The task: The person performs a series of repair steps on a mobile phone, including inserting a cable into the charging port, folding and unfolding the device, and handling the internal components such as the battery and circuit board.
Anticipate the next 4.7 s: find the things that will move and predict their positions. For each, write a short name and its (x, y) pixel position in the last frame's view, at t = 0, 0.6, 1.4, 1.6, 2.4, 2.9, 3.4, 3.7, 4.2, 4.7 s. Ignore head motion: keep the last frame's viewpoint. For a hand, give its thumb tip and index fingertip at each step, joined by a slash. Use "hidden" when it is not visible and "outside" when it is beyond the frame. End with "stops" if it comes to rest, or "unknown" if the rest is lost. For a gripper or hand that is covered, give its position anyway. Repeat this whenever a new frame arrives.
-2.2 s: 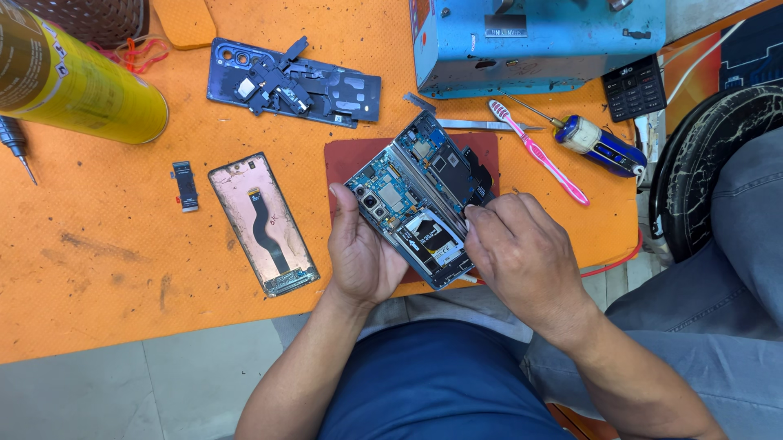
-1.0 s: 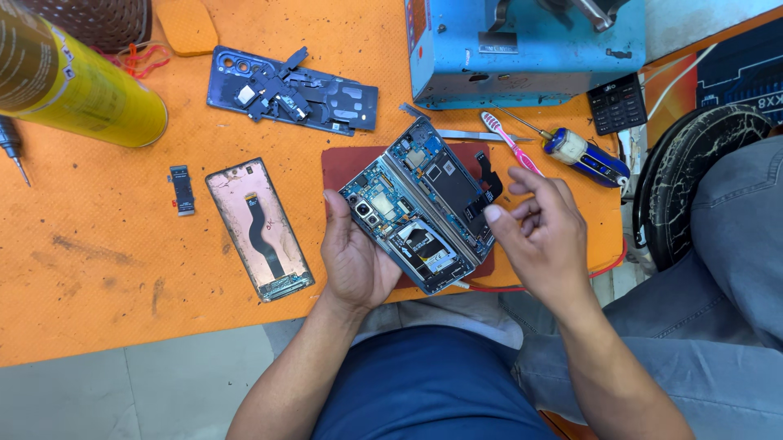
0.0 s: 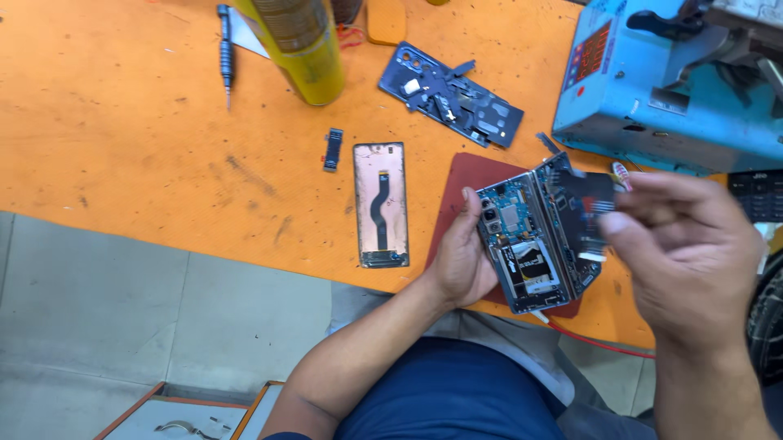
opened foldable phone: (538, 236) (522, 237) (526, 237) (528, 237) (529, 241) (528, 243) (532, 250) (532, 236) (528, 231) (532, 229)
branched black flex cable: (597, 214) (316, 149) stops
left hand: (466, 186)/(539, 192) (455, 193)/(529, 199) (445, 196)/(505, 188) (446, 198)/(512, 192) (455, 198)/(530, 209) (457, 200)/(534, 213) (465, 203)/(538, 219) (462, 196)/(537, 207) (470, 195)/(535, 209) (469, 194)/(536, 208)
right hand: (624, 215)/(655, 184) (578, 224)/(584, 207) (559, 277)/(563, 237) (560, 276)/(569, 234) (558, 280)/(563, 231) (558, 278)/(560, 233) (556, 238)/(560, 206) (568, 259)/(620, 220) (540, 262)/(540, 235) (530, 285)/(537, 270)

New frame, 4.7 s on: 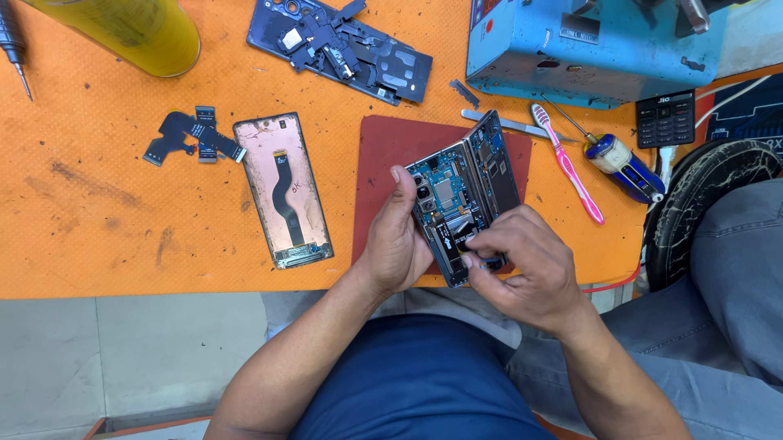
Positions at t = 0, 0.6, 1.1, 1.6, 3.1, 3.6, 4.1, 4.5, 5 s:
opened foldable phone: (466, 196) (465, 197) (465, 197) (464, 198) (470, 212) (481, 219) (481, 224) (482, 225) (470, 200)
left hand: (394, 165)/(469, 171) (394, 170)/(465, 173) (399, 168)/(466, 176) (401, 167)/(469, 174) (389, 176)/(469, 170) (407, 183)/(482, 178) (407, 186)/(479, 194) (410, 184)/(486, 184) (400, 176)/(470, 159)
right hand: (471, 255)/(476, 241) (473, 247)/(453, 214) (471, 243)/(452, 211) (467, 238)/(457, 212) (515, 196)/(522, 180) (508, 211)/(507, 145) (511, 208)/(505, 178) (512, 208)/(508, 178) (474, 257)/(494, 217)

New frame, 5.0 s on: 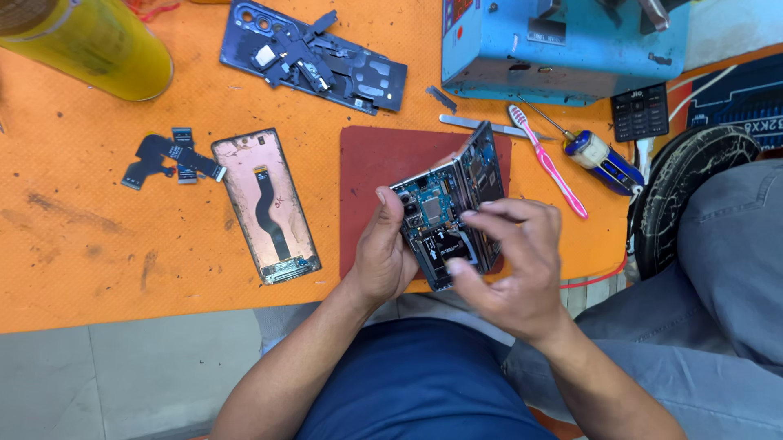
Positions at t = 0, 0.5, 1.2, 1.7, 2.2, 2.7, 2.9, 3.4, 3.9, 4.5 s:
left hand: (381, 188)/(449, 168) (382, 190)/(449, 159) (391, 230)/(454, 163) (400, 247)/(454, 170) (393, 245)/(456, 169) (396, 254)/(455, 176) (403, 262)/(453, 178) (402, 263)/(456, 176) (399, 256)/(459, 174) (405, 258)/(463, 179)
right hand: (459, 264)/(475, 224) (456, 230)/(465, 222) (448, 235)/(464, 227) (447, 238)/(465, 231) (448, 238)/(462, 232) (446, 241)/(461, 236) (445, 243)/(460, 236) (450, 240)/(467, 233) (465, 236)/(481, 228) (466, 235)/(486, 230)

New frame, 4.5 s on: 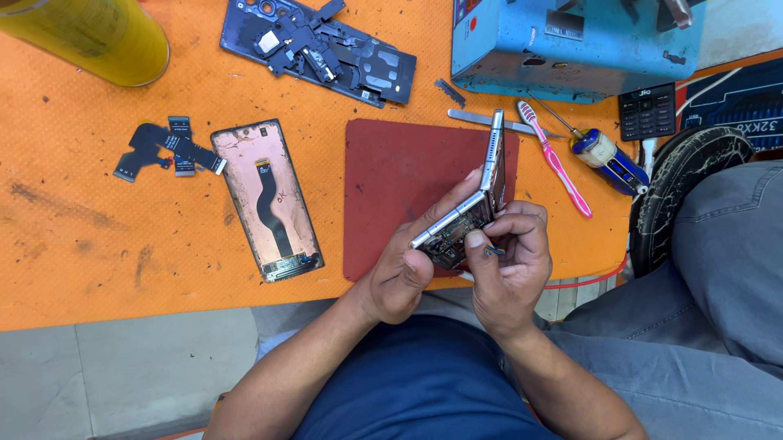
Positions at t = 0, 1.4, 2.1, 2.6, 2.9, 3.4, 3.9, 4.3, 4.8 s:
opened foldable phone: (469, 205) (471, 225) (473, 227) (476, 224) (477, 210) (447, 218) (392, 217) (401, 230) (466, 213)
red charging cable: (590, 282) (590, 282) (590, 282) (590, 282) (590, 282) (590, 282) (590, 282) (629, 266) hidden
left hand: (411, 262)/(470, 177) (444, 236)/(448, 191) (454, 238)/(452, 200) (451, 234)/(445, 171) (457, 253)/(438, 152) (479, 242)/(468, 184) (419, 236)/(436, 162) (419, 230)/(418, 197) (464, 232)/(477, 174)
right hand: (471, 234)/(492, 230) (526, 229)/(520, 205) (529, 233)/(521, 208) (530, 231)/(526, 205) (526, 227)/(555, 183) (478, 236)/(489, 199) (505, 219)/(502, 203) (508, 238)/(511, 232) (536, 233)/(542, 221)

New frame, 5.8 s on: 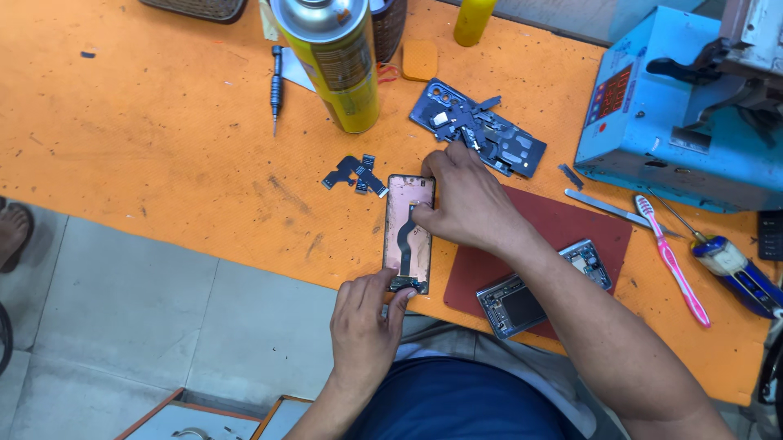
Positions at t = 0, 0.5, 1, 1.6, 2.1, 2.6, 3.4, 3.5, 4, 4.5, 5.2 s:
opened foldable phone: (538, 291) (538, 291) (538, 291) (538, 291) (538, 291) (538, 291) (538, 291) (538, 291) (543, 269) (530, 286) (516, 320)
phone display panel with copper back: (407, 235) (448, 283) (542, 289) (535, 293) (551, 294) (553, 292) (582, 272) (591, 263) (590, 268) (574, 293) (563, 331)
left hand: (411, 291)/(393, 269) (446, 362)/(418, 250) (551, 338)/(531, 265) (578, 336)/(524, 258) (595, 333)/(535, 256) (597, 335)/(537, 252) (595, 316)/(566, 240) (588, 306)/(567, 233) (578, 305)/(578, 229) (573, 339)/(579, 264) (524, 266)/(606, 287)
right hand: (423, 208)/(432, 172) (499, 238)/(489, 230) (617, 272)/(634, 246) (580, 294)/(591, 267) (578, 277)/(591, 254) (570, 280)/(586, 253) (564, 293)/(589, 261) (596, 293)/(633, 269) (660, 350)/(666, 341) (574, 315)/(547, 285) (641, 348)/(607, 347)

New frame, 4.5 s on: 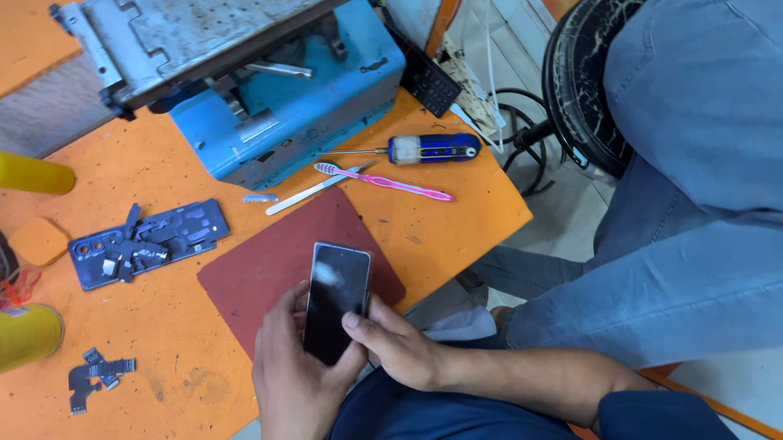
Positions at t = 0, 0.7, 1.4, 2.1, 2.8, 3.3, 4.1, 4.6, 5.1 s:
opened foldable phone: (335, 303) (326, 357) (272, 330) (269, 321) (270, 321) (287, 330) (222, 371) (222, 375) (211, 367)
phone display panel with copper back: (335, 301) (331, 358) (282, 322) (283, 311) (283, 313) (289, 332) (193, 400) (187, 402) (177, 393)
red charging cable: hidden hidden outside outside outside (488, 75) (415, 243) (397, 288) (398, 316)
left hand: (360, 340)/(302, 290) (260, 344)/(311, 307) (230, 312)/(313, 296) (240, 288)/(312, 286) (237, 296)/(306, 288) (220, 314)/(301, 286) (109, 409)/(174, 348) (106, 420)/(166, 353) (98, 418)/(141, 352)
right hand: (349, 318)/(331, 301) (361, 334)/(373, 330) (449, 27)/(442, 11) outside (520, 50)/(526, 55) (468, 254)/(474, 258) (472, 190)/(449, 199) (332, 385)/(327, 373) (286, 400)/(270, 378)

